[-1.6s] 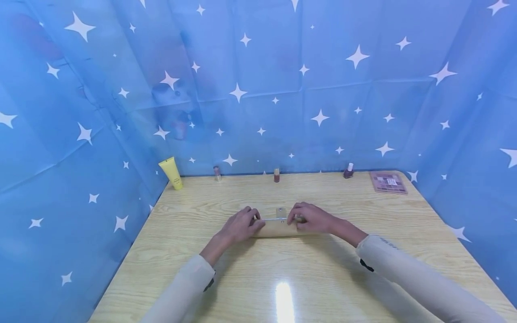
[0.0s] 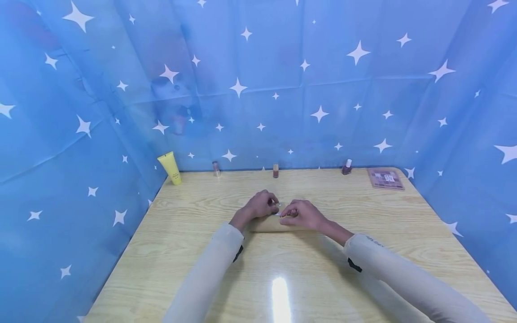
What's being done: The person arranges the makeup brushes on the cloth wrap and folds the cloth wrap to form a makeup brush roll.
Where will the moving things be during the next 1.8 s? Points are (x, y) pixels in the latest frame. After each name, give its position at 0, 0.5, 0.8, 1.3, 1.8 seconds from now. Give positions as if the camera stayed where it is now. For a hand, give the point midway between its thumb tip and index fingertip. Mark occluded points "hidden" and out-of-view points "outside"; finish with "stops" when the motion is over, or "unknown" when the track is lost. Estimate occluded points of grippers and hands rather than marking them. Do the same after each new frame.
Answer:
left hand: (285, 207) (288, 212) (287, 214) (286, 217) (289, 220)

